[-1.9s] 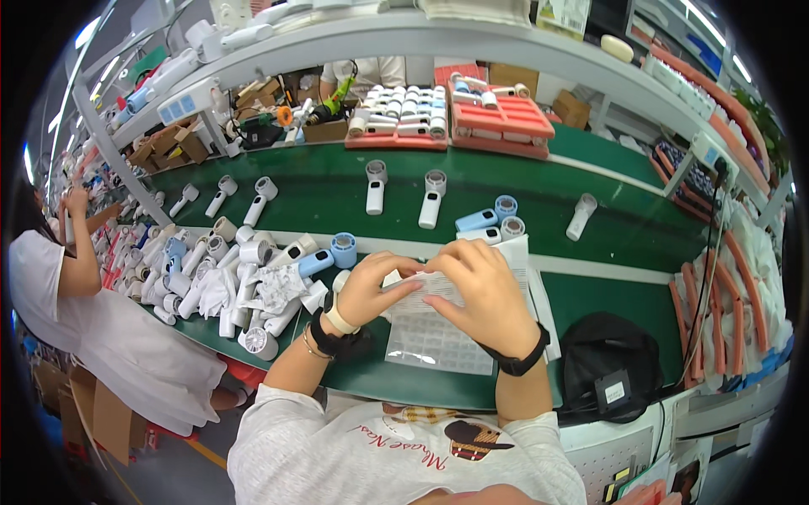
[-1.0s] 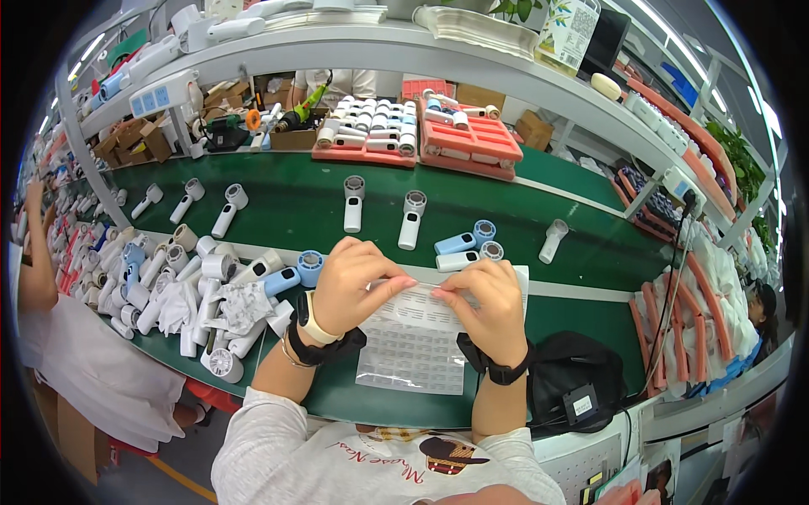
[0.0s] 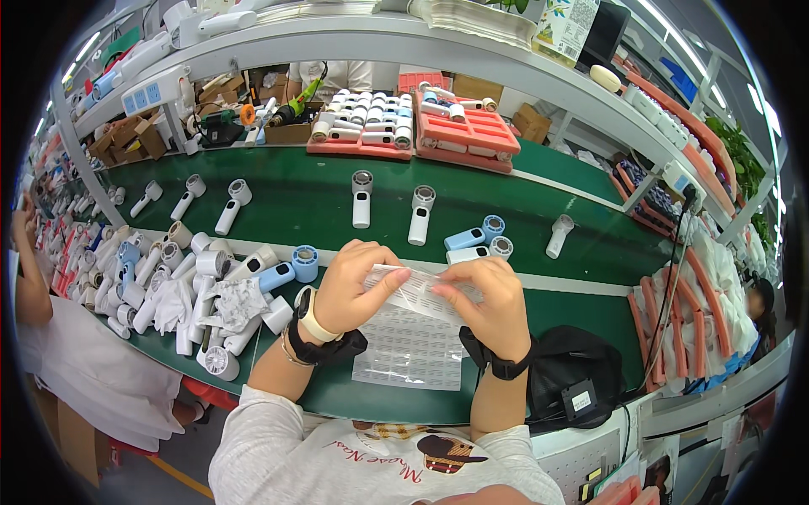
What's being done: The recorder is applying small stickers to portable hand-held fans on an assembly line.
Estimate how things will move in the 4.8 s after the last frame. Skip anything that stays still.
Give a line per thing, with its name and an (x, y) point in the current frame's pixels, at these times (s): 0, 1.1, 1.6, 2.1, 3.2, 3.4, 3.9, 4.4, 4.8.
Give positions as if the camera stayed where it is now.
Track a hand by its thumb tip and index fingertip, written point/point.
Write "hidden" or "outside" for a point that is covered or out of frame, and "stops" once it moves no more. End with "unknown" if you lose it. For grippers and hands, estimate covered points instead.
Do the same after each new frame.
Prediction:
clear sticker strip: (417, 292) (425, 319) (429, 325) stops
white handheld fan: (362, 198) (362, 198) (387, 190) (446, 203) (405, 196) (406, 199) (399, 163) (400, 169) (426, 207)
white handheld fan: (421, 215) (421, 215) (421, 215) (519, 225) (352, 244) (356, 250) (360, 229) (356, 227) (401, 226)
left hand: (407, 278)/(398, 277) (397, 309)/(386, 292) (412, 208)/(389, 195) (453, 221)/(440, 214) (304, 231)/(378, 203) (303, 238)/(384, 214) (325, 216)/(383, 192) (335, 236)/(396, 191) (344, 214)/(397, 194)
right hand: (440, 290)/(450, 280) (472, 279)/(480, 250) (532, 277)/(568, 249) (546, 281)/(583, 253) (433, 285)/(464, 230) (432, 283)/(476, 232) (419, 301)/(424, 288) (404, 299)/(417, 287) (439, 276)/(465, 267)

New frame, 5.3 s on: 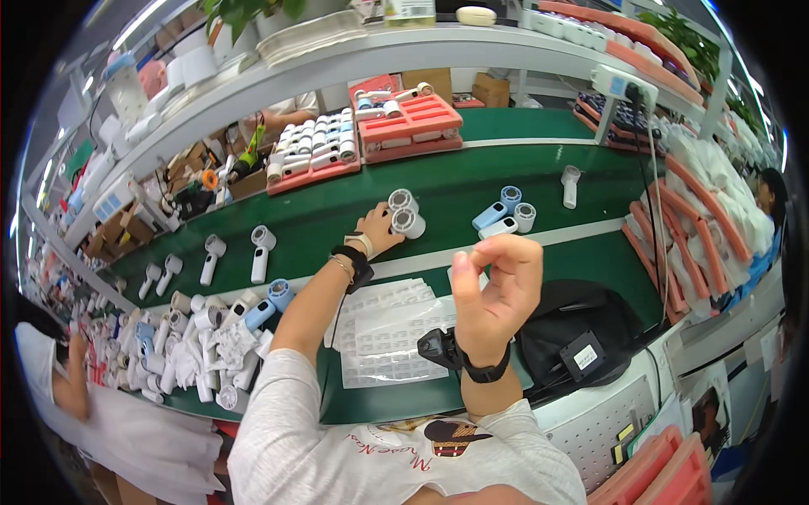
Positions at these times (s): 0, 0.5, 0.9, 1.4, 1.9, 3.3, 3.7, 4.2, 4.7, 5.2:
clear sticker strip: (398, 318) (406, 313) (340, 286) (317, 295) (322, 282) (327, 298) (300, 300) (303, 292) (316, 294) (364, 306)
white handheld fan: (394, 205) (381, 223) stops
white handheld fan: (402, 223) (383, 238) stops
left hand: (405, 236)/(402, 216) (394, 323)/(393, 300) (352, 286)/(354, 274) (318, 290)/(316, 281) (324, 273)/(313, 271) (346, 278)/(331, 272) (331, 288)/(315, 280) (342, 286)/(330, 279) (365, 289)/(353, 278) (378, 297)/(368, 278)
right hand: (457, 258)/(484, 246) (443, 249)/(462, 238) (400, 260)/(395, 239) (423, 259)/(426, 244) (425, 226)/(430, 225) (415, 243)/(414, 242) (394, 269)/(406, 271) (403, 273)/(406, 263) (400, 280)/(385, 261) (435, 242)/(498, 165)

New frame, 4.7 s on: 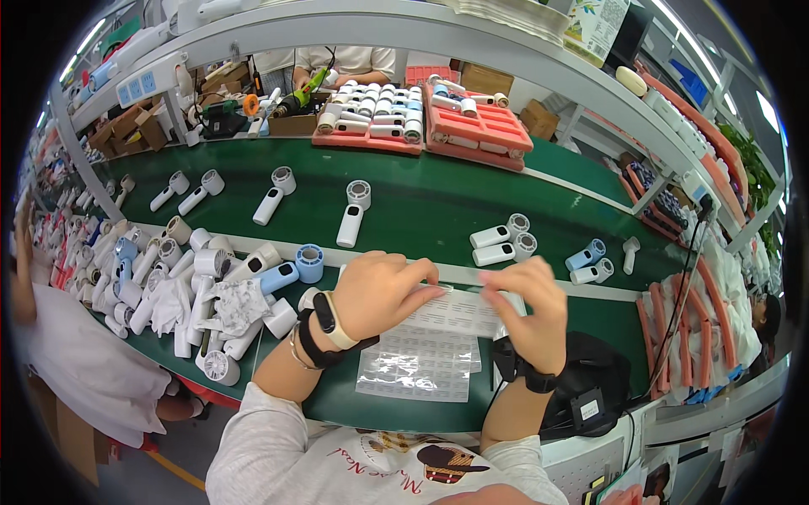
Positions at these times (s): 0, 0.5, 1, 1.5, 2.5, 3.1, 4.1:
clear sticker strip: (453, 312) (431, 317) (421, 318) stops
white handheld fan: (354, 213) (354, 213) (354, 213) (354, 213) (357, 259) (372, 263) (367, 256)
white handheld fan: (273, 197) (273, 197) (293, 186) (347, 190) (452, 222) (498, 211) (430, 216)
left hand: (436, 297)/(425, 281) (415, 298)/(410, 275) (304, 213)/(298, 201) (364, 208)/(349, 205) (321, 242)/(387, 224) (321, 251)/(394, 237) (311, 249)/(377, 206)
right hand: (485, 302)/(483, 279) (554, 284)/(634, 239) (586, 285)/(650, 251) (605, 298)/(657, 256) (460, 291)/(504, 221) (448, 291)/(531, 267) (417, 318)/(425, 307)

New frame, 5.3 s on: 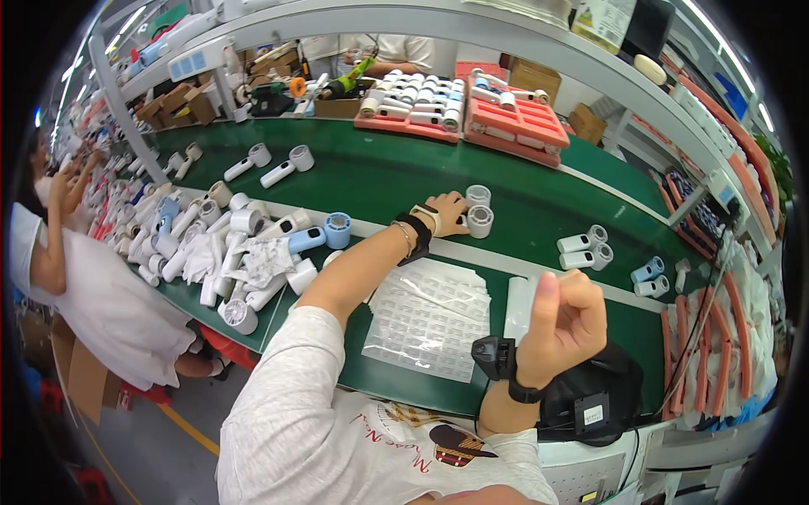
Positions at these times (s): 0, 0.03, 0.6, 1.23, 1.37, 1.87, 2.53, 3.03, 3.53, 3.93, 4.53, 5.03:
white handheld fan: (473, 221) (469, 222) (531, 243) stops
white handheld fan: (471, 198) (468, 200) (527, 224) stops
blue handheld fan: (319, 235) (319, 235) (319, 235) (358, 251) (364, 250) (362, 248) (191, 195) (205, 214) (217, 221) (216, 230) stops
beige handheld fan: hidden hidden (323, 284) (344, 286) (348, 284) (352, 287) (206, 216) (218, 223) (230, 231) (226, 238) stops
left hand: (466, 230)/(464, 209) (459, 231)/(457, 211) (334, 291)/(315, 256) (351, 296)/(347, 268) (355, 293)/(353, 265) (357, 299)/(356, 273) (215, 231)/(202, 214) (230, 233)/(212, 218) (230, 239)/(216, 221) (216, 263)/(200, 247) (239, 308)/(222, 291) (314, 323)/(308, 293)
right hand: (536, 275)/(548, 300) (535, 273)/(547, 298) (534, 270)/(545, 292) (541, 263)/(546, 285) (536, 262)/(543, 286) (534, 261)/(540, 286) (505, 261)/(516, 287) (492, 261)/(504, 287) (491, 260)/(502, 286) (495, 260)/(506, 285) (475, 260)/(490, 284) (459, 278)/(480, 294)

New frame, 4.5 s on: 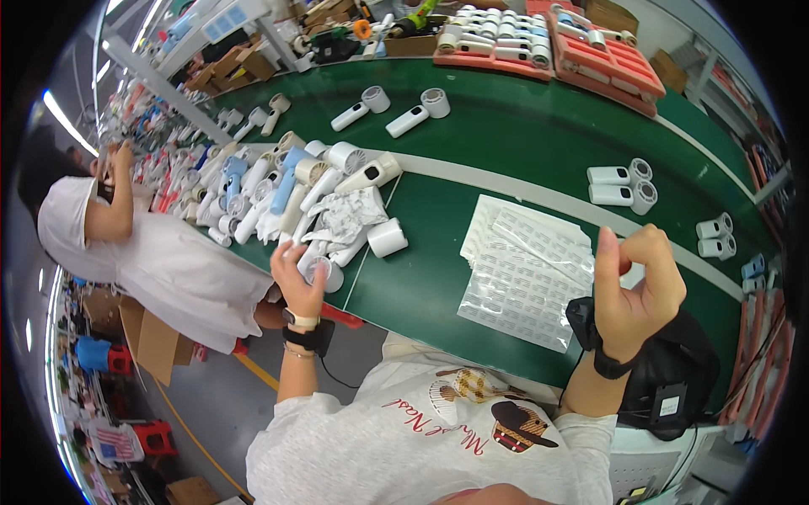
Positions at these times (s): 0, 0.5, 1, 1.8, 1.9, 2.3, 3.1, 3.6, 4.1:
left hand: (320, 263)/(301, 247) (405, 279)/(399, 247) (413, 269)/(418, 246) (462, 235)/(467, 237) (461, 237)/(466, 238) (461, 238)/(464, 240) (463, 236)/(464, 237) (457, 230)/(458, 231) unknown
right hand: (605, 231)/(622, 264) (588, 251)/(611, 275) (634, 261)/(655, 285) (658, 410)/(686, 373) (657, 404)/(683, 366) (676, 405)/(694, 360) (694, 428)/(717, 402) (688, 410)/(705, 384) (718, 420)/(732, 394)

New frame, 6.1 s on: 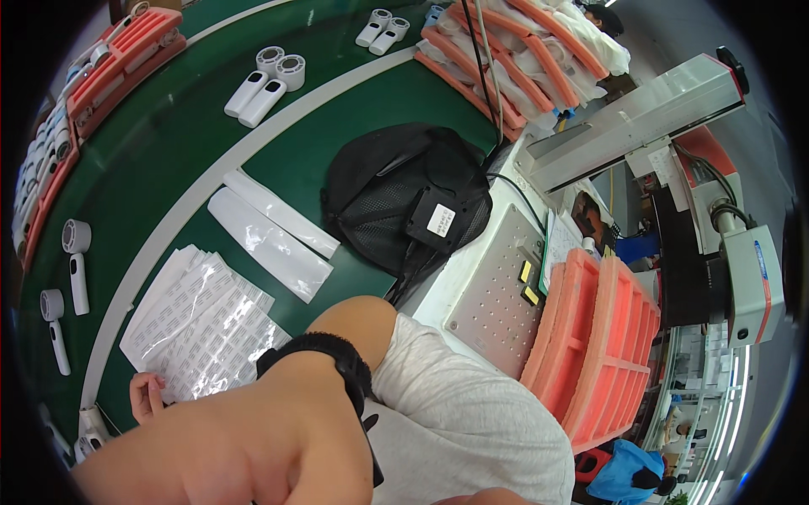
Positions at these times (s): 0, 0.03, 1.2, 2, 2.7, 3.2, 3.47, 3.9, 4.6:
right hand: outside outside outside outside outside outside outside outside (149, 306)/(125, 276)

